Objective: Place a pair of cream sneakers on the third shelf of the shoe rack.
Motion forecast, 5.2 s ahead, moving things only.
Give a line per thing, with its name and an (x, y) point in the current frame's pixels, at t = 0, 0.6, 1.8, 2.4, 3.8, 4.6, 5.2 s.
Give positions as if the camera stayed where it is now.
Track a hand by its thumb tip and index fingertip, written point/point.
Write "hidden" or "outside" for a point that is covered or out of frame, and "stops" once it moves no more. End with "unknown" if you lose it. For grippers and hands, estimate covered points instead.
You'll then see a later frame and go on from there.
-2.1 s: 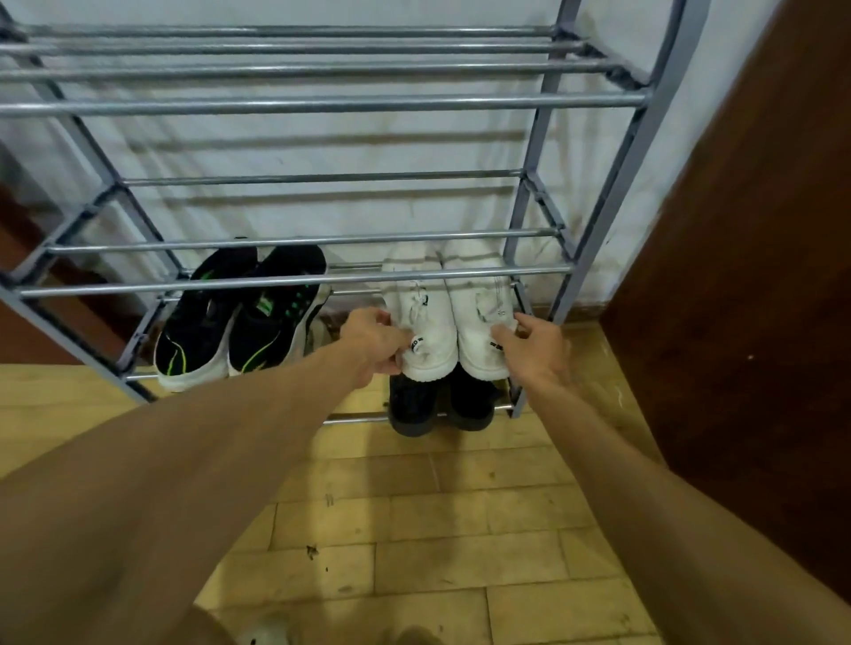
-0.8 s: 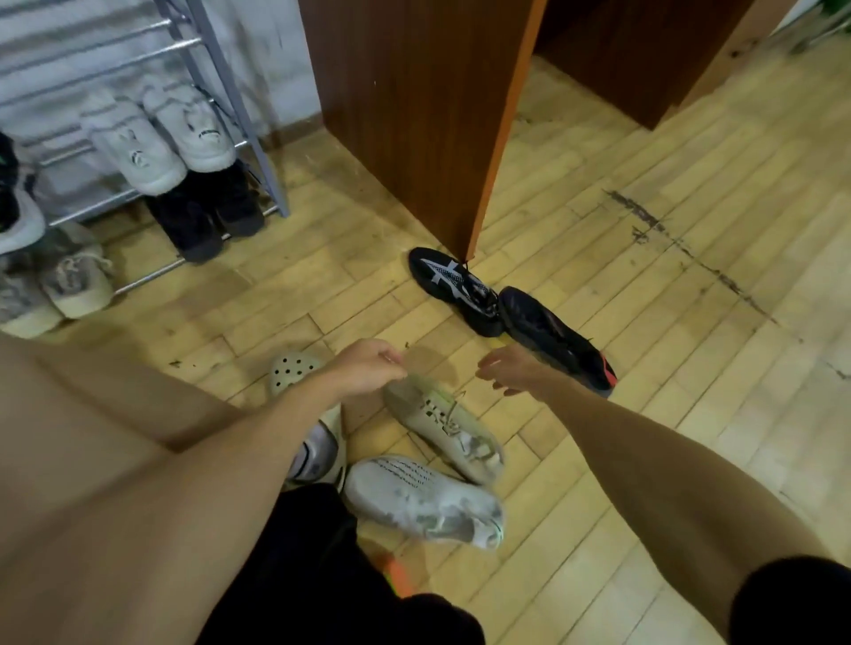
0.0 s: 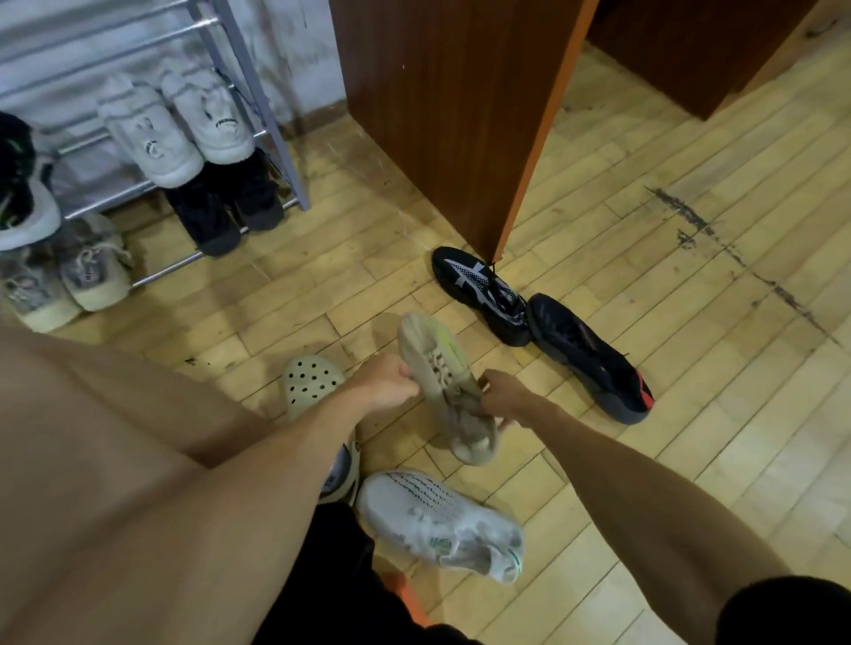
cream sneaker: (447, 386) (353, 192) outside outside outside outside outside
left hand: (414, 385)/(418, 382) (364, 261)/(360, 254) outside outside outside outside outside
right hand: (469, 405)/(478, 391) (388, 221)/(385, 227) outside outside outside outside outside

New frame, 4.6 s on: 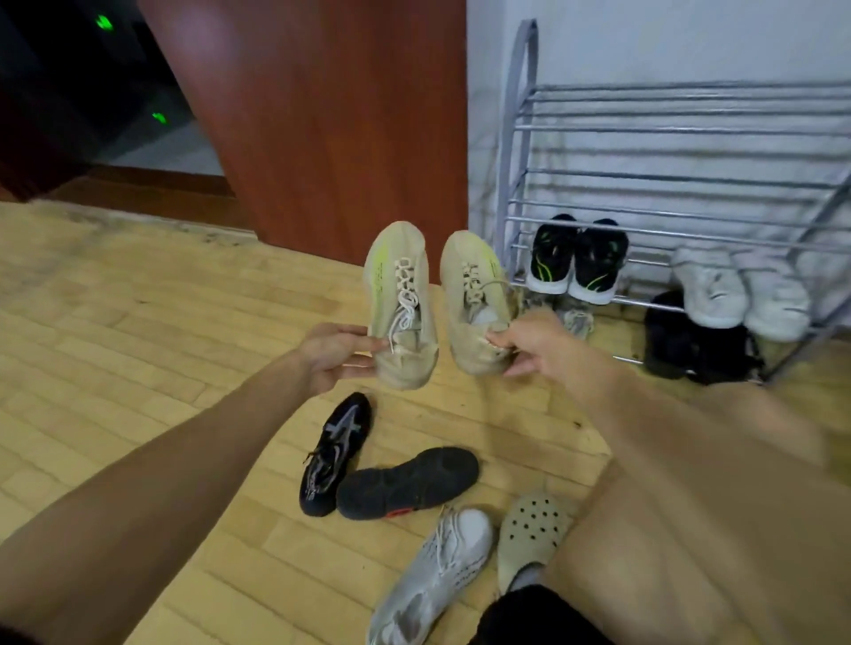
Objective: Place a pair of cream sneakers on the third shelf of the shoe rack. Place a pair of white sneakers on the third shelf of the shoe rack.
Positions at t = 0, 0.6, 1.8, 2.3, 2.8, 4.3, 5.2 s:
cream sneaker: (476, 302) (620, 230) (614, 196) stops
cream sneaker: (400, 305) (557, 217) (560, 191) stops
white knit sneaker with green heel tab: (432, 579) (432, 579) (432, 579) (432, 579) (432, 579) (488, 280) (782, 228)
left hand: (393, 346)/(382, 339) (546, 232)/(538, 228) (515, 256)/(509, 260) (398, 410)/(391, 408) (428, 538)/(418, 546) (462, 288)/(463, 263) (770, 246)/(769, 240)
right hand: (481, 339)/(496, 333) (632, 247)/(644, 251) (616, 244)/(610, 238) (456, 393)/(456, 399) (467, 444)/(464, 444) (557, 224)/(551, 208) outside

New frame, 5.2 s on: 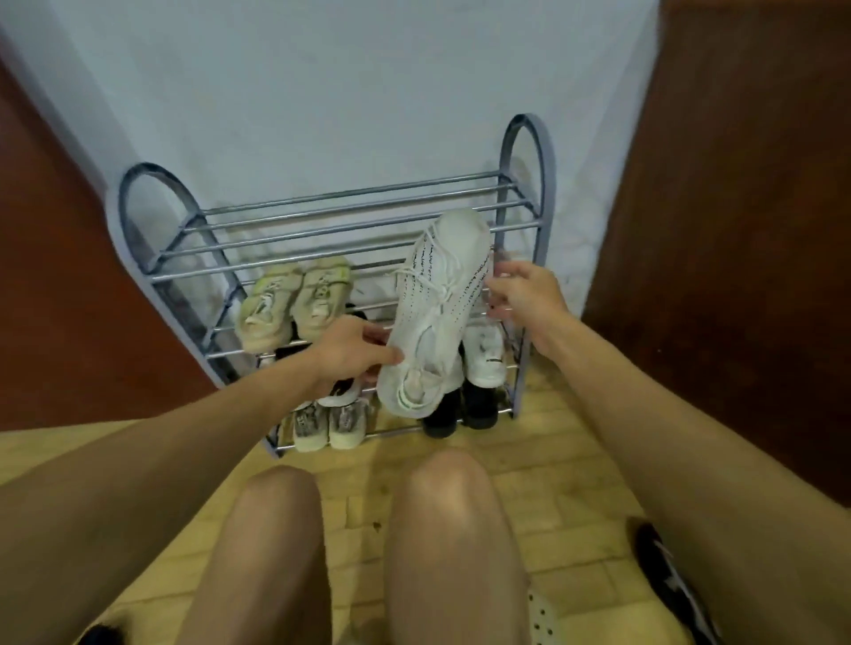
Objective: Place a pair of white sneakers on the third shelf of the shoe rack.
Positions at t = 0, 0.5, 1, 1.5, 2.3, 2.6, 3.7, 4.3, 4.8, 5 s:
white knit sneaker with green heel tab: (435, 313) (704, 446) outside outside outside outside (435, 337) (421, 279) (423, 289) (421, 289)
white knit sneaker with green heel tab: hidden outside outside outside outside outside (503, 334) (470, 275) (472, 282) (473, 284)
left hand: (401, 359)/(401, 351) (701, 539)/(682, 519) outside outside outside outside (425, 378)/(415, 375) (413, 291)/(409, 290) (421, 304)/(418, 301) (457, 359)/(452, 350)
right hand: (484, 284)/(490, 271) (770, 582)/(761, 576) outside outside outside outside (516, 371)/(524, 370) (480, 286)/(485, 289) (498, 291)/(497, 292) (534, 352)/(532, 344)

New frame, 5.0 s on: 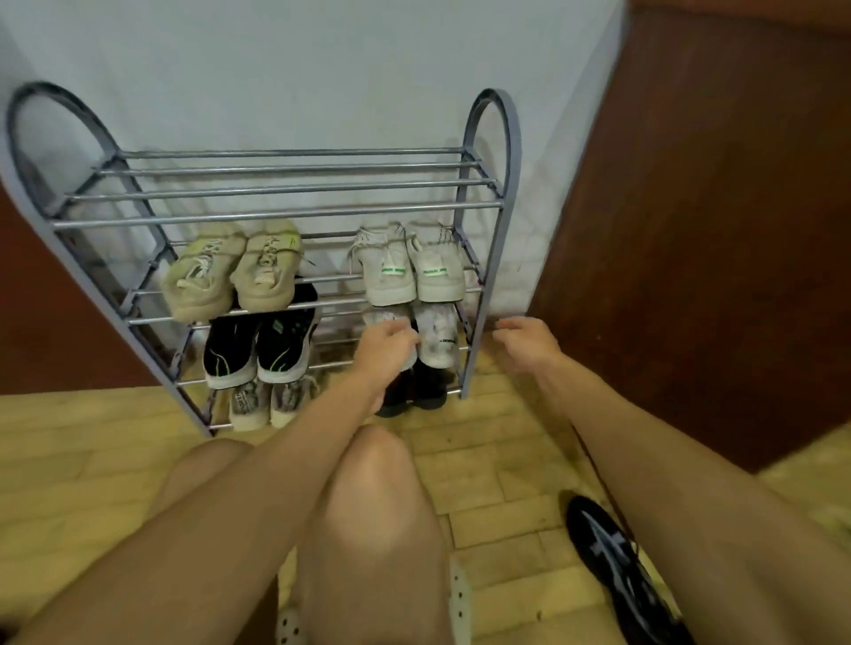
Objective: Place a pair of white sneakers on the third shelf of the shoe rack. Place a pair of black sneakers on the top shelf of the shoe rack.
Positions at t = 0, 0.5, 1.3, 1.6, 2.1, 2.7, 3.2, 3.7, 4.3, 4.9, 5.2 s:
black sneaker with grey stripes: (620, 569) (620, 569) (607, 565) (601, 559) (545, 578) (544, 577) (540, 529) (444, 317) (12, 423) (37, 567) (100, 613)
left hand: (419, 334)/(414, 326) (609, 522)/(609, 509) (578, 599)/(574, 605) (540, 573)/(537, 580) (538, 586)/(532, 585) (523, 582)/(522, 583) (530, 583)/(519, 570) (414, 424)/(411, 389) outside outside outside
right hand: (493, 332)/(491, 325) (676, 535)/(662, 523) (638, 606)/(675, 599) (600, 613)/(654, 568) (555, 619)/(579, 608) outside/(545, 636) (545, 601)/(545, 586) (439, 453)/(439, 397) outside/(2, 509) outside/(32, 618) outside

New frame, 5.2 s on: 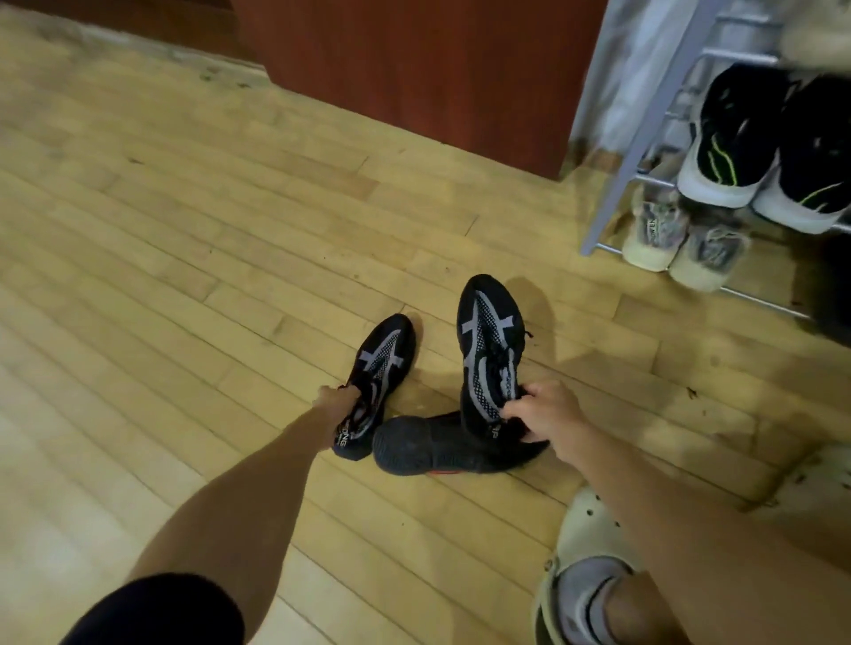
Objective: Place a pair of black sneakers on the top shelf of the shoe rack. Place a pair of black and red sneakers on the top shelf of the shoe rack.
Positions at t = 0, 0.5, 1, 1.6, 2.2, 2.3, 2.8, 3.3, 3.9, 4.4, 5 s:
black sneaker with grey stripes: (491, 362) (496, 382) (495, 350) outside outside outside outside outside stops
black sneaker with grey stripes: (374, 384) (388, 398) (406, 332) outside outside outside outside stops
black and red sneaker: (452, 444) (452, 444) (452, 444) (452, 444) (452, 444) (452, 444) (452, 444) (452, 444) (452, 444) (514, 444) (501, 454)
left hand: (360, 398)/(338, 401) (379, 441)/(380, 435) (406, 397)/(397, 381) (705, 48)/(666, 24) outside outside outside outside (561, 354)/(552, 334) (496, 450)/(488, 422) (474, 472)/(470, 443)
right hand: (500, 413)/(499, 400) (505, 435)/(507, 421) (522, 415)/(524, 404) outside unknown

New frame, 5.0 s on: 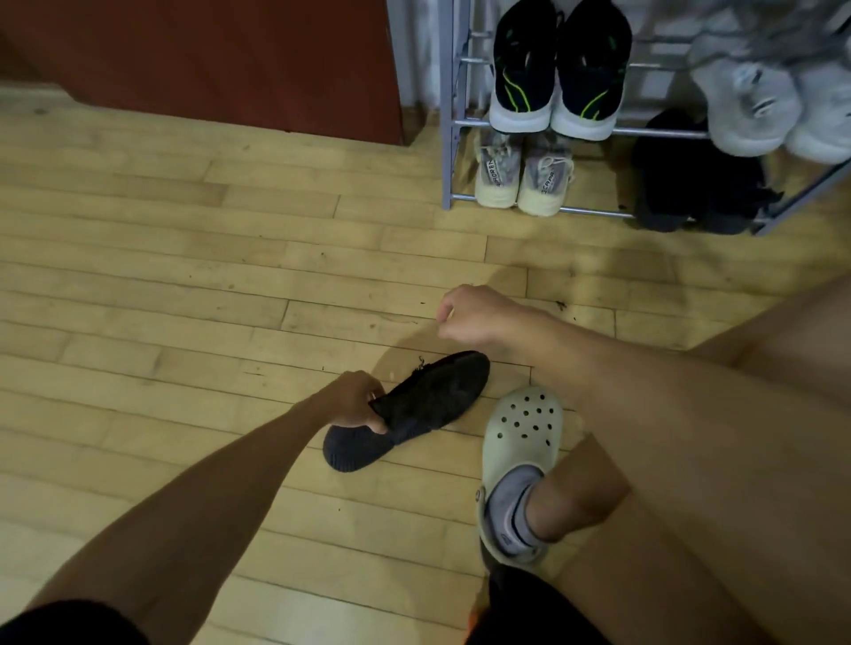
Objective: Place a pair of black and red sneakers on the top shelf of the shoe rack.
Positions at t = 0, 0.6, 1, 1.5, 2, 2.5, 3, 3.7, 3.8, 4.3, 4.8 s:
black and red sneaker: (407, 410) (398, 415) (406, 416) (363, 347) outside hidden outside outside outside outside outside
left hand: (385, 434)/(379, 410) (376, 424)/(374, 407) (388, 453)/(383, 444) (357, 398)/(359, 389) (406, 142)/(410, 123) outside outside outside outside outside outside
right hand: (448, 329)/(441, 328) (460, 357)/(454, 357) (462, 358)/(459, 358) (430, 356)/(440, 351) (467, 146)/(454, 119) outside outside outside outside outside outside

